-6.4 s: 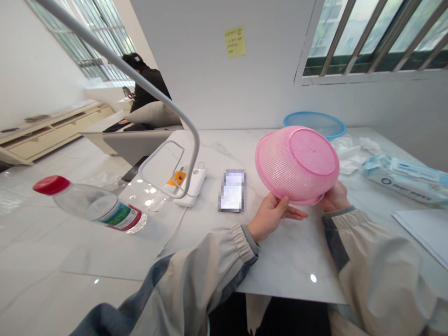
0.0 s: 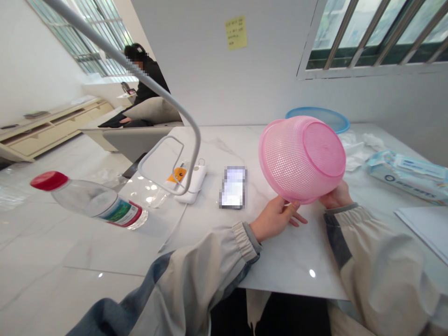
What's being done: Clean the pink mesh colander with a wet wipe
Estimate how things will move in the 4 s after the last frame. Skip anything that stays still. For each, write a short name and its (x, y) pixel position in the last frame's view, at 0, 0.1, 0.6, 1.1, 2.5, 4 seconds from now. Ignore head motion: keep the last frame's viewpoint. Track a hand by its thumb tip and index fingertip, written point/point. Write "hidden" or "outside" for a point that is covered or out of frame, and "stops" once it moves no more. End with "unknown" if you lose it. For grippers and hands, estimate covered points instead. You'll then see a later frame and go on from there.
left hand: (305, 200)/(303, 200) (306, 201)/(305, 203) (305, 201)/(307, 205) (301, 205)/(300, 216) (309, 208)/(307, 206) (288, 186)/(292, 193)

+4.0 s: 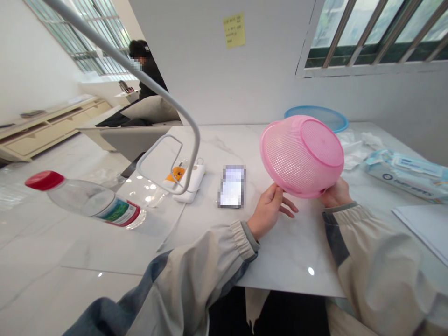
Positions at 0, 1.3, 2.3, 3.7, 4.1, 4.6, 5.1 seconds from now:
pink mesh colander: (302, 157) (291, 159) (298, 156) (313, 160) (301, 160) (298, 160) (294, 165)
left hand: (286, 185)/(291, 192) (261, 175)/(267, 192) (286, 185)/(289, 196) (282, 183)/(295, 191) (302, 200)/(307, 196) (295, 193)/(296, 196) (270, 178)/(270, 189)
right hand: (321, 170)/(327, 170) (314, 171)/(322, 171) (315, 171)/(321, 168) (337, 168)/(340, 163) (322, 171)/(324, 161) (318, 167)/(321, 162) (318, 169)/(323, 166)

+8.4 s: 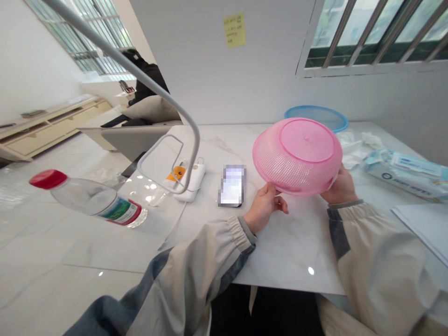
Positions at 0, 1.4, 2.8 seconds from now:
pink mesh colander: (298, 157) (295, 165) (294, 168)
left hand: (275, 177)/(281, 190) (260, 173)/(273, 187) (308, 212)/(312, 206)
right hand: (330, 155)/(329, 146) (321, 161)/(319, 150) (316, 169)/(315, 162)

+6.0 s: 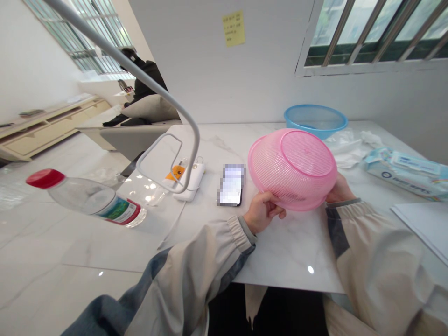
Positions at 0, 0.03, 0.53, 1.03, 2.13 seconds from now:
left hand: (279, 201)/(277, 204) (281, 201)/(279, 204) (305, 203)/(289, 216) (304, 203)/(294, 204) (306, 201)/(294, 209)

